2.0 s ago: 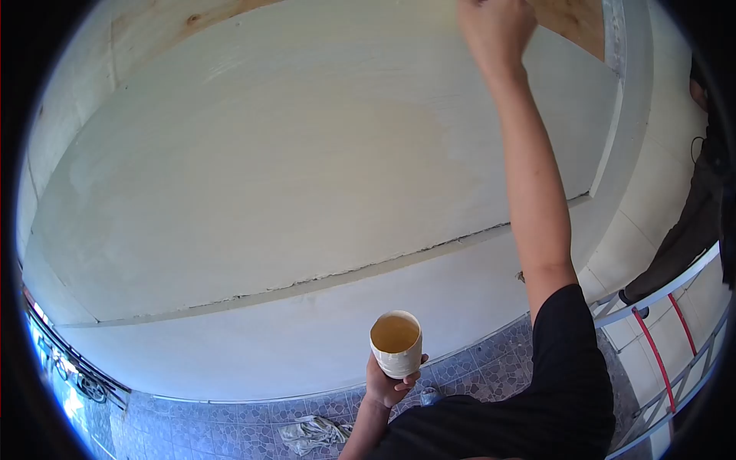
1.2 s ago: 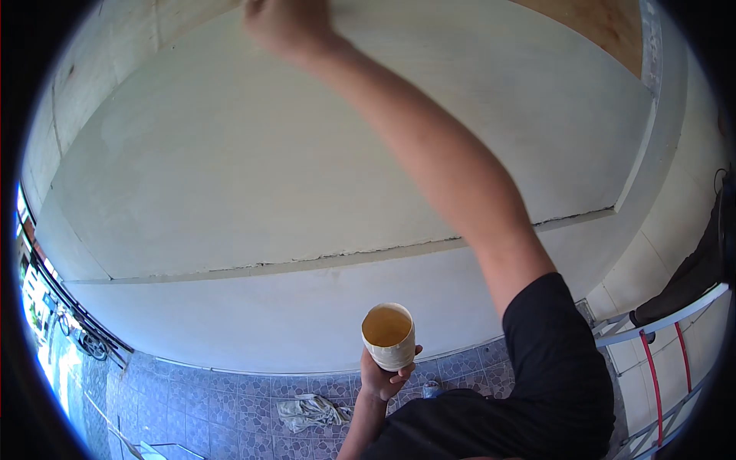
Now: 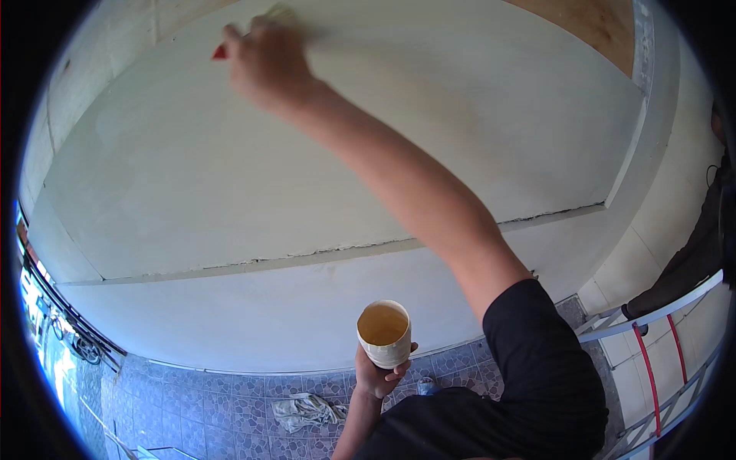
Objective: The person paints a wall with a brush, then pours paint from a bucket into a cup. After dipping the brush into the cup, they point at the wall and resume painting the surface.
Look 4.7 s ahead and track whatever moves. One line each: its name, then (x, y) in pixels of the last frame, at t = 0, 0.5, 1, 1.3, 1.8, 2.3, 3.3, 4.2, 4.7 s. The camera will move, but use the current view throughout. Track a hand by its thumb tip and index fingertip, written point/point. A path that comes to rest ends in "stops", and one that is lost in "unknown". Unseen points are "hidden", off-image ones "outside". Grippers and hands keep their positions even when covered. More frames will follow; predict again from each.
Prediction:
cream plastic paint cup: (384, 332) (385, 329) (398, 322) (388, 329) (385, 331) (416, 320) (391, 336) (424, 325) (402, 333)
paintbrush with red-tipped handle: (262, 30) (401, 4) (565, 53) (376, 30) (259, 38) (546, 64) (202, 60) (535, 66) (267, 87)
left hand: (369, 333)/(399, 328) (370, 328)/(399, 324) (380, 321)/(413, 321) (373, 328)/(403, 325) (371, 333)/(400, 327) (397, 316)/(433, 317) (375, 337)/(405, 331) (408, 321)/(441, 324) (386, 332)/(417, 331)
right hand: (232, 51)/(228, 48) outside (567, 46)/(573, 49) (352, 36)/(359, 29) (243, 59)/(246, 57) (555, 61)/(555, 61) (191, 77)/(192, 73) (534, 61)/(540, 61) (250, 114)/(250, 100)

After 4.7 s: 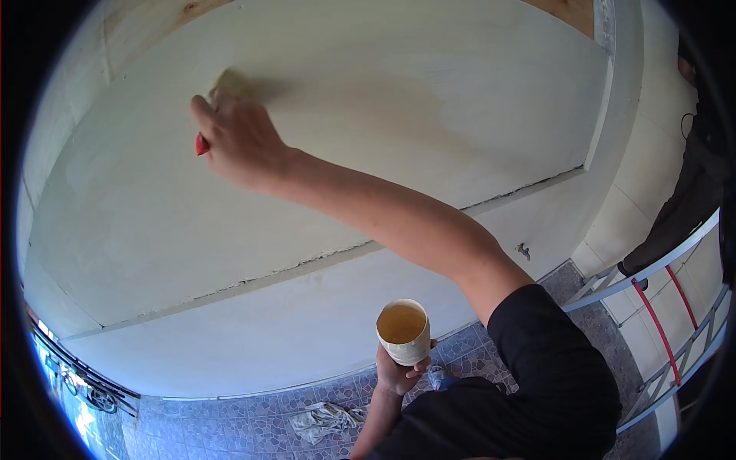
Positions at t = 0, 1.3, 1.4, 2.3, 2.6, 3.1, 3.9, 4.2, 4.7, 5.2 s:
cream plastic paint cup: (404, 330) (399, 334) (398, 335) (411, 333) (405, 341) (425, 315) (422, 315) (440, 307) (448, 305) (439, 313)
paintbrush with red-tipped handle: (222, 103) (182, 75) (144, 115) (425, 10) (171, 123) (445, 54) (323, 74) (409, 49) (527, 69) (340, 97)
left hand: (388, 332)/(419, 326) (379, 336)/(411, 328) (379, 337)/(410, 328) (389, 333)/(423, 328) (386, 341)/(417, 333) (408, 314)/(440, 307) (407, 312)/(437, 302) (426, 304)/(456, 297) (433, 300)/(463, 295) (425, 310)/(455, 303)
right hand: (208, 135)/(206, 121) (159, 106)/(153, 112) (134, 145)/(128, 153) (418, 7)/(426, 10) (155, 158)/(151, 165) (454, 48)/(448, 46) (292, 102)/(305, 99) (411, 48)/(410, 45) (528, 70)/(527, 68) (341, 117)/(340, 117)

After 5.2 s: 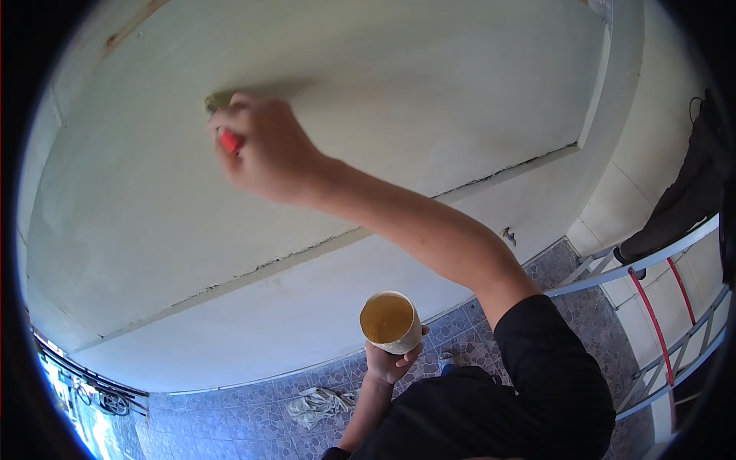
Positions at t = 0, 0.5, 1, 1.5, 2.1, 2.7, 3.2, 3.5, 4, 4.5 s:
cream plastic paint cup: (391, 322) (412, 307) (413, 311) (412, 313) (413, 320) (366, 349) (325, 380) (302, 395) (281, 422) (288, 419)
paintbrush with red-tipped handle: (223, 117) (515, 37) (350, 5) (535, 15) (290, 87) (306, 134) (436, 191) (492, 221) (430, 255) (436, 269)
left hand: (375, 318)/(409, 311) (397, 302)/(430, 298) (398, 306)/(433, 302) (396, 309)/(431, 304) (398, 315)/(434, 311) (349, 347)/(381, 336) unknown
right hand: (227, 139)/(226, 140) (514, 28)/(511, 28) (349, 8)/(347, 14) (546, 2)/(547, 10) (301, 94)/(300, 90) (305, 156)/(294, 142) unknown

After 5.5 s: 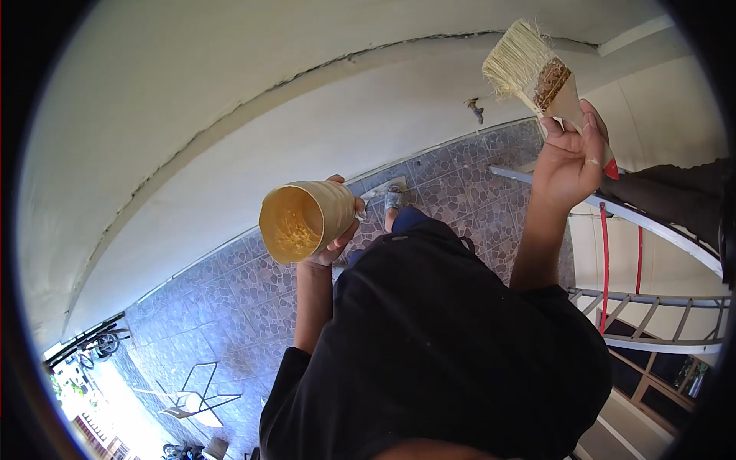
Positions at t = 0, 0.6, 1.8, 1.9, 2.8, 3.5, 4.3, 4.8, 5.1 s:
cream plastic paint cup: (306, 220) (328, 216) (325, 253) (328, 251) (315, 249) (291, 267) (327, 223) (358, 217) (359, 220)
paintbrush with red-tipped handle: (557, 94) (574, 137) (548, 149) (543, 153) (503, 151) (485, 136) (514, 134) (480, 171) (465, 176)
left hand: (298, 199)/(336, 176) (320, 203)/(360, 184) (318, 240)/(354, 216) (320, 241)/(355, 217) (298, 243)/(331, 216) (280, 262)/(307, 233) (310, 219)/(344, 195) (334, 219)/(369, 201) (333, 221)/(369, 204)
right hand: (594, 133)/(586, 106) (603, 175)/(597, 150) (581, 176)/(578, 157) (577, 178)/(574, 158) (556, 173)/(542, 156) (533, 151)/(517, 133) (554, 152)/(543, 133) (527, 182)/(518, 166) (512, 185)/(498, 168)

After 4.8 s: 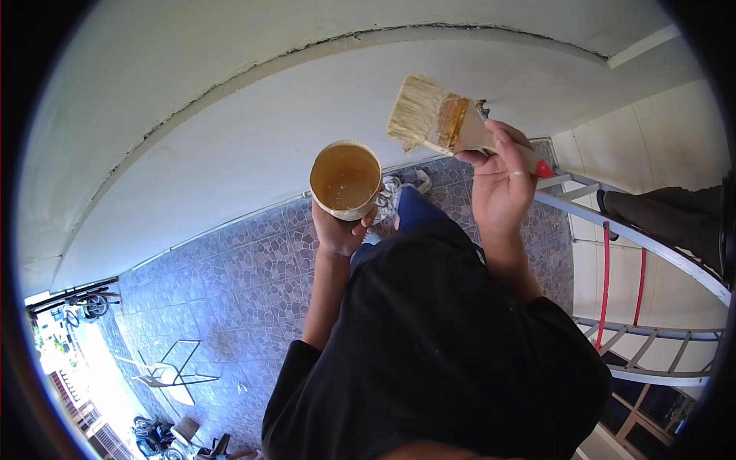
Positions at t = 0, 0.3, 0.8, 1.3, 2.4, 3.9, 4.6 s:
cream plastic paint cup: (346, 181) (346, 183) (332, 190) (336, 188) (341, 165) (342, 132) (332, 167)
paintbrush with red-tipped handle: (462, 128) (447, 133) (438, 136) (524, 77) (408, 50) (469, 39) (434, 54)
left hand: (322, 180)/(359, 166) (322, 181)/(358, 169) (309, 189)/(343, 175) (316, 187)/(347, 172) (323, 159)/(356, 143) (292, 123)/(333, 100) (273, 169)/(313, 135)
right hand: (511, 143)/(501, 125) (496, 145)/(480, 126) (487, 144)/(473, 127) (529, 79)/(529, 69) (422, 61)/(416, 52) (508, 48)/(507, 37) (463, 54)/(461, 42)

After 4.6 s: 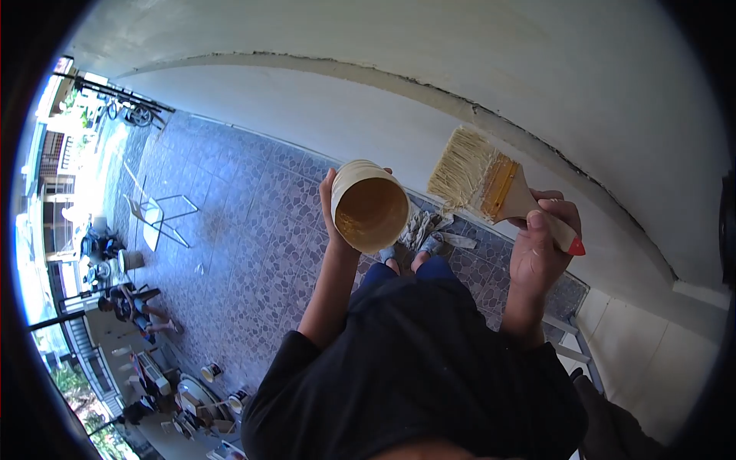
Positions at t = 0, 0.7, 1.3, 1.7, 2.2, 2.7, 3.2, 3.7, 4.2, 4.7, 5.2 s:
cream plastic paint cup: (368, 206) (290, 278) (253, 333) (235, 318) (210, 311) (250, 367) (254, 390) (217, 388) (222, 412) (232, 442) (232, 449)
paintbrush with red-tipped handle: (507, 193) (296, 327) (231, 369) (205, 342) (178, 321) (219, 387) (253, 383) (216, 383) (220, 409) (230, 439) (231, 447)
left hand: (324, 171)/(374, 169) (252, 281)/(274, 266) (229, 340)/(238, 322) (214, 330)/(219, 309) (205, 338)/(203, 314) (257, 392)/(242, 372) (262, 410)/(248, 392) (229, 397)/(221, 385) (225, 406)/(235, 420) (229, 436)/(238, 446) (227, 443)/(233, 453)
right hand: (530, 214)/(541, 200) (302, 326)/(316, 323) (228, 370)/(224, 364) (211, 346)/(199, 334) (181, 318)/(171, 317) (220, 383)/(211, 381) (250, 399)/(226, 410) (215, 390)/(209, 401) (221, 411)/(221, 419) (233, 444)/(231, 445) (224, 449)/(225, 452)

